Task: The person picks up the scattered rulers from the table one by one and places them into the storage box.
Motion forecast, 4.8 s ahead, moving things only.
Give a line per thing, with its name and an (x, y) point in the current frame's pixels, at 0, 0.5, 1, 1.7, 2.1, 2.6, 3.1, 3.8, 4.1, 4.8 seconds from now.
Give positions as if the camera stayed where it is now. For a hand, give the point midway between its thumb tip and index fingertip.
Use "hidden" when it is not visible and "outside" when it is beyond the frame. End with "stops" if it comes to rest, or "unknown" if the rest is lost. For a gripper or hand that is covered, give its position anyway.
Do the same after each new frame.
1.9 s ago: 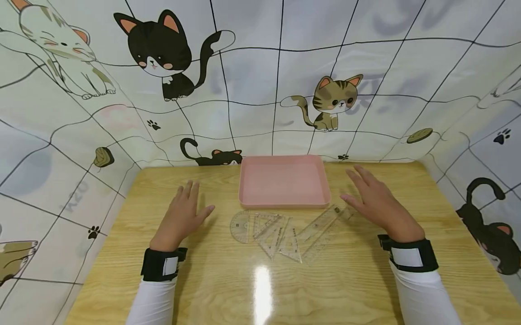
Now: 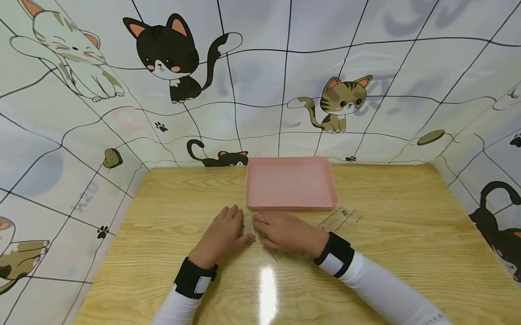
right hand: (260, 231) (257, 236) (254, 236) (249, 232) (251, 223) (252, 220) (251, 219) (250, 219) (248, 221) (250, 229)

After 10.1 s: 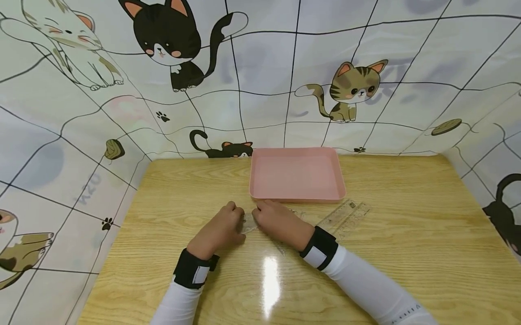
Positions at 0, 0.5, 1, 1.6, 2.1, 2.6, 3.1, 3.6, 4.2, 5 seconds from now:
clear plastic protractor: (248, 222) (249, 222) (248, 223) (252, 224) (253, 224) (254, 218) (258, 207) (267, 192) (275, 177) (274, 175)
left hand: (244, 229) (247, 227) (246, 227) (246, 228) (245, 226) (251, 220) (257, 208) (266, 193) (269, 178) (271, 174)
right hand: (262, 215) (266, 218) (264, 221) (263, 224) (263, 224) (262, 213) (268, 203) (275, 191) (291, 180) (301, 182)

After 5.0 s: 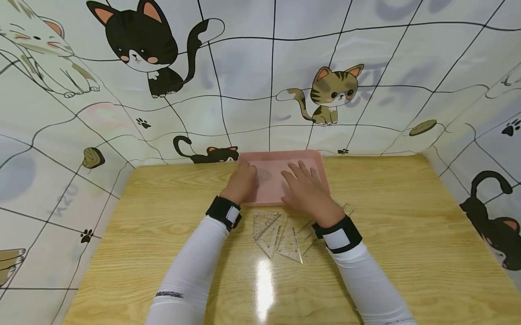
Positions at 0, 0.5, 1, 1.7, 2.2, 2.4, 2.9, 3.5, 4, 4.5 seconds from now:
left hand: (257, 178) (260, 183) (262, 183) (246, 203) (259, 232) (262, 236) (258, 230) (257, 228) stops
right hand: (286, 185) (278, 207) (272, 230) (274, 231) (273, 230) (274, 230) (272, 229) (271, 227) stops

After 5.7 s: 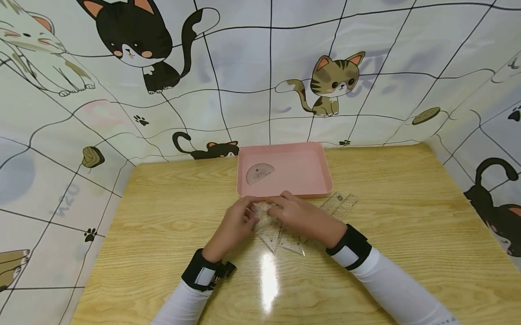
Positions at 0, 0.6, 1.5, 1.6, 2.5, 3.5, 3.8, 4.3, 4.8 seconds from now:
clear isosceles set square: (261, 212) (261, 204) (260, 174) (260, 174) (259, 165) stops
left hand: (263, 209) (260, 202) (255, 172) (253, 170) (254, 159) (253, 157) (256, 159) (259, 157) (262, 164)
right hand: (276, 213) (273, 200) (287, 186) (289, 184) (318, 170) (318, 174) (315, 176) (310, 179) (296, 191)

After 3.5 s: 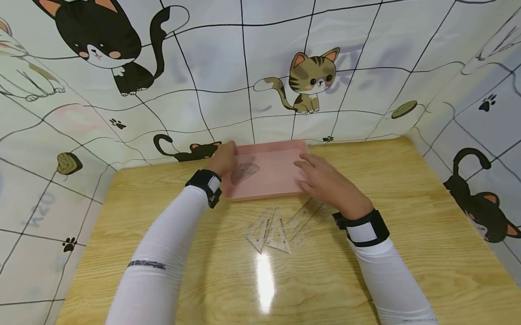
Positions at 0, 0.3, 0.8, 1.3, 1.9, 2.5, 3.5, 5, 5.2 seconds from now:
left hand: (237, 157) (241, 159) (243, 157) (245, 163) (239, 194) (253, 224) (260, 241) (255, 223) (253, 221)
right hand: (301, 172) (298, 173) (293, 177) (279, 190) (266, 215) stops

